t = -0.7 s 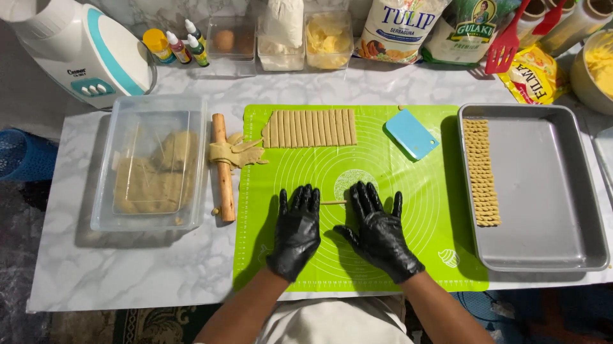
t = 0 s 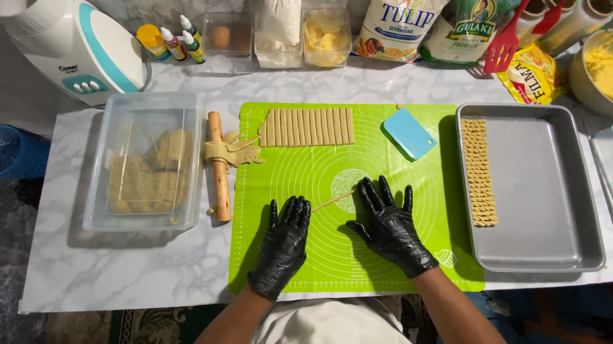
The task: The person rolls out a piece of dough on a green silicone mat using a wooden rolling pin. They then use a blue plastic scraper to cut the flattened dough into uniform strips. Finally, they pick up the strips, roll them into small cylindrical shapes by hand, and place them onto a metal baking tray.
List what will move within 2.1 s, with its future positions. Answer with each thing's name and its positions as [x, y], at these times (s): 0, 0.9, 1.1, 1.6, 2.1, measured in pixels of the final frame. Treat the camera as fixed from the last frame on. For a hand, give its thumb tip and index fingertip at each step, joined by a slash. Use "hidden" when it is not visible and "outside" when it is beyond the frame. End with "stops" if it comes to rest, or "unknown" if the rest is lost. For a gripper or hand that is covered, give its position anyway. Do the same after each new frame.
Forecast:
left hand: [293, 237]/[309, 206] [307, 247]/[327, 227] [316, 229]/[315, 216] [309, 209]/[309, 206] [329, 213]/[325, 183]
right hand: [348, 225]/[355, 185] [353, 186]/[340, 164] [354, 183]/[340, 165] [354, 198]/[349, 194] [332, 206]/[329, 201]

